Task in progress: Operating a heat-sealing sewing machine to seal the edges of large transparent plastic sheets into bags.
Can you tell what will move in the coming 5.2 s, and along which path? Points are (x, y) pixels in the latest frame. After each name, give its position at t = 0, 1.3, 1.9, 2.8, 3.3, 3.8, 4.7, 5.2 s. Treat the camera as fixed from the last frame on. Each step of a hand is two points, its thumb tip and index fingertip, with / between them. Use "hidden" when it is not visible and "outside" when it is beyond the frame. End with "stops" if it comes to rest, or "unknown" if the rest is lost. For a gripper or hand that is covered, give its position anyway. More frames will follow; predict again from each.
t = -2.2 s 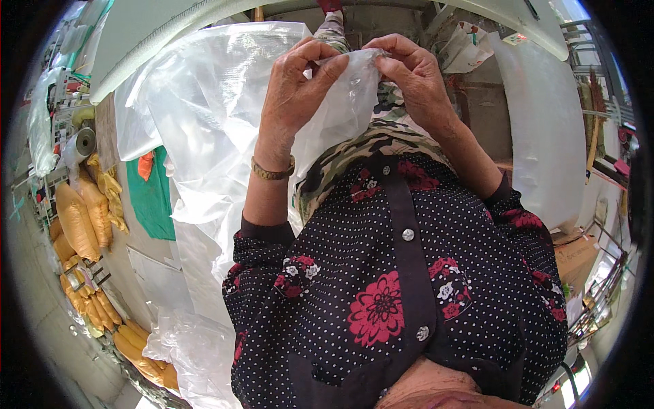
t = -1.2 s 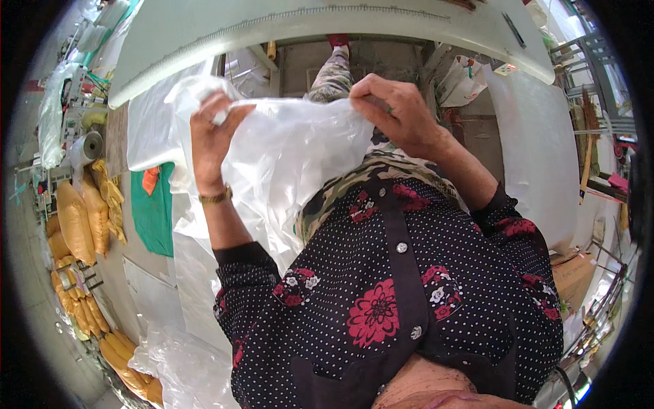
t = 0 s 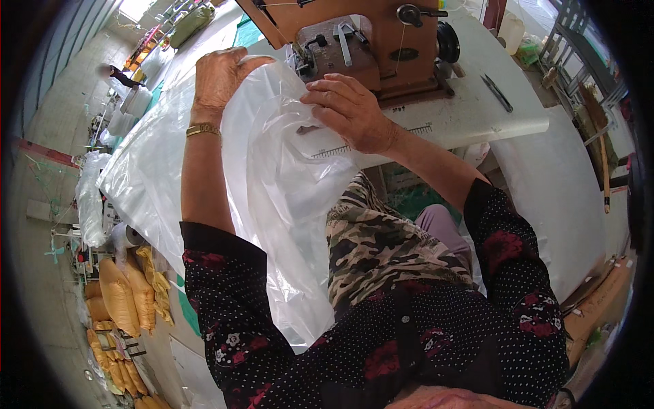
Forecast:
large transparent plastic sheet: (268, 179) (284, 181) (290, 182) (287, 189) (287, 182) (284, 177) (236, 190) (236, 189)
left hand: (271, 64)/(243, 64) (285, 68)/(266, 71) (277, 60)/(266, 68) (270, 63)/(263, 62) (276, 56)/(272, 53) (277, 53)/(273, 47) (312, 113)/(312, 93) (313, 116)/(312, 112)
right hand: (319, 128)/(316, 115) (323, 107)/(332, 99) (325, 124)/(333, 107) (323, 115)/(325, 104) (318, 114)/(321, 102) (317, 108)/(316, 96) (325, 101)/(318, 89) (329, 104)/(322, 91)

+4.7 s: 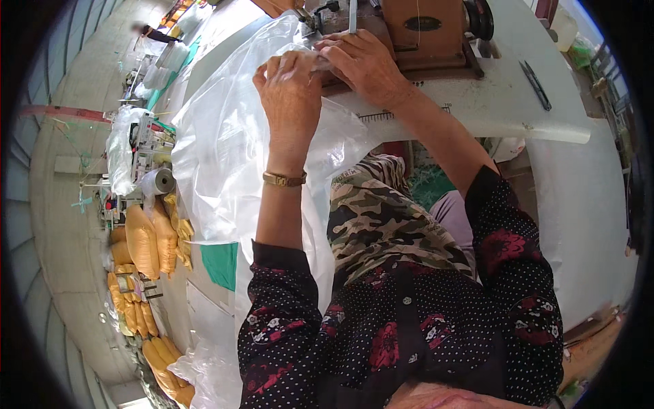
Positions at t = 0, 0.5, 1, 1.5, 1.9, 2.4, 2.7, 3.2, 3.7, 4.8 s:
large transparent plastic sheet: (233, 148) (234, 147) (231, 143) (231, 140) (230, 141) (230, 144) (228, 150) (244, 164) (236, 158) (226, 156)
left hand: (316, 75)/(315, 54) (319, 78)/(316, 74) (326, 76)/(320, 73) (324, 80)/(321, 77) (321, 75)/(318, 71) (312, 80)/(296, 57) (300, 98)/(269, 74) (388, 167)/(375, 131) (330, 138)/(315, 139) (299, 75)/(295, 68)
right hand: (330, 63)/(322, 51) (335, 66)/(326, 52) (337, 67)/(331, 55) (337, 73)/(331, 62) (332, 72)/(329, 63) (331, 64)/(330, 57) (332, 58)/(333, 54) (331, 57)/(331, 51) (338, 56)/(337, 53) (328, 59)/(329, 55)

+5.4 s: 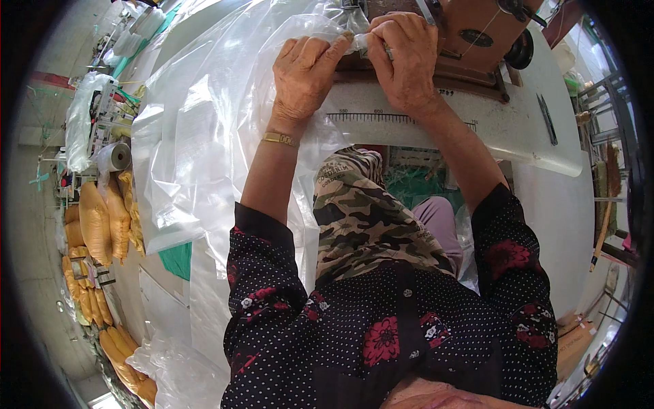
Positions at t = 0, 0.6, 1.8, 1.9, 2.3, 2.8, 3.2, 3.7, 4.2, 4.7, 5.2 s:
large transparent plastic sheet: (209, 133) (205, 134) (208, 136) (210, 134) (209, 129) (206, 128) (209, 124) (209, 120) (208, 116) (207, 121) (208, 123)
left hand: (333, 58)/(352, 36) (334, 52)/(344, 35) (327, 45)/(323, 37) (327, 46)/(327, 36) (328, 48)/(338, 33) (326, 51)/(345, 34) (329, 50)/(347, 31) (326, 43)/(343, 23) (323, 36)/(343, 18) (326, 38)/(343, 16) (328, 35)/(344, 14)
right hand: (367, 36)/(373, 35) (370, 33)/(373, 30) (366, 35)/(367, 28) (357, 36)/(372, 30) (376, 42)/(371, 31) (377, 52)/(368, 39) (377, 49)/(368, 35) (375, 46)/(368, 29) (373, 42)/(374, 24) (369, 47)/(367, 25) (360, 50)/(364, 18)

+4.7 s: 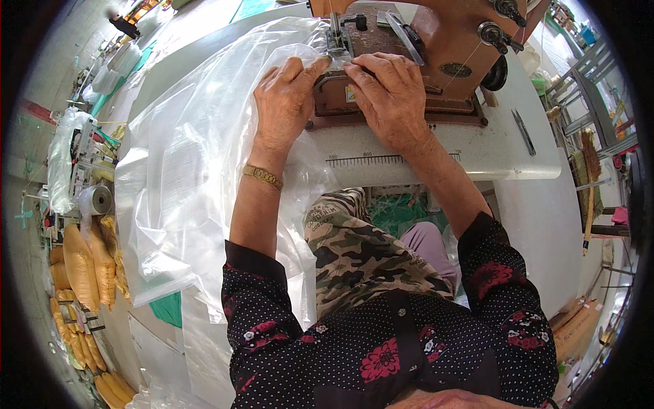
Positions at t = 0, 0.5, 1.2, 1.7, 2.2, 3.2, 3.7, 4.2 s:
large transparent plastic sheet: (196, 176) (197, 178) (196, 171) (193, 172) (192, 173) (201, 156) (201, 174) (198, 182)
left hand: (308, 83)/(325, 60) (310, 80)/(325, 58) (304, 64)/(317, 49) (304, 63)/(317, 48) (306, 58)/(317, 43) (305, 58)/(315, 45) (305, 56)/(316, 41) (312, 54)/(320, 41)
right hand: (352, 91)/(350, 70) (343, 95)/(346, 62) (336, 101)/(344, 58) (336, 101)/(344, 57) (336, 99)/(345, 57) (336, 96)/(344, 57) (492, 86)/(506, 77) (492, 43)/(496, 53)

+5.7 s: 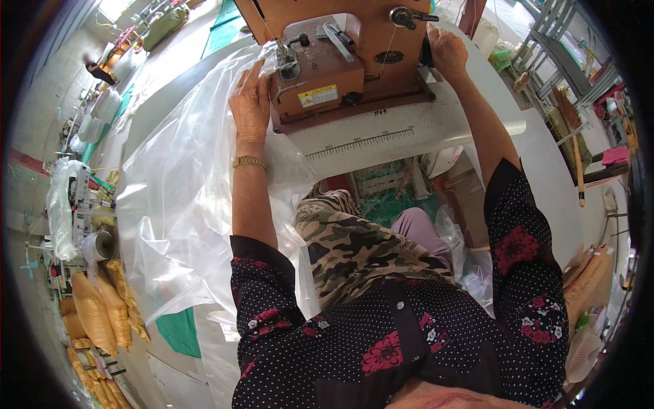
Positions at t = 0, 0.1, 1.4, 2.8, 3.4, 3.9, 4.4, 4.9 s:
large transparent plastic sheet: (192, 194) (185, 197) (188, 209) (192, 211) (194, 210) (186, 207) (196, 209) (198, 206)
left hand: (265, 75)/(264, 60) (262, 81)/(257, 69) (268, 93)/(264, 91) (266, 91)/(259, 88) (258, 100)/(261, 87) (248, 102)/(254, 91) (261, 111)/(264, 101) (278, 109)/(282, 100)
right hand: (424, 29)/(431, 35) (419, 29)/(426, 37) outside outside (352, 129)/(359, 120) (348, 125)/(354, 119) stops

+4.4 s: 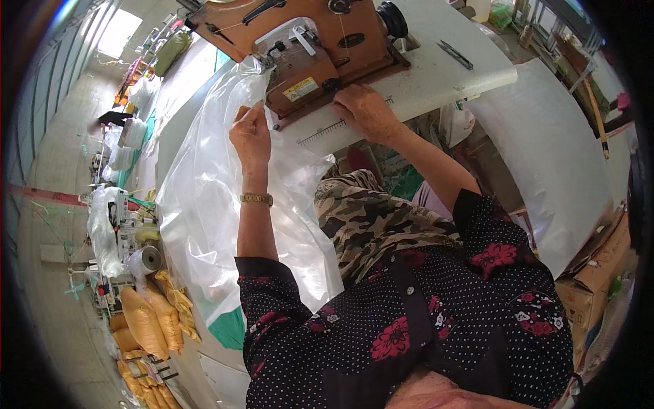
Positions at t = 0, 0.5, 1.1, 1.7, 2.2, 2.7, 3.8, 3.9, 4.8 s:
left hand: (261, 111)/(261, 102) (273, 107)/(275, 99) (276, 108)/(276, 99) (282, 113)/(281, 99) (284, 110)/(282, 96) (287, 112)/(281, 100) (265, 116)/(266, 114) (258, 117)/(259, 115) (249, 86)/(245, 84)
right hand: (338, 108)/(343, 104) (336, 108)/(342, 103) (335, 106)/(341, 102) (338, 108)/(343, 103) (315, 102)/(308, 88) (295, 97)/(278, 86) (289, 98)/(283, 93) stops

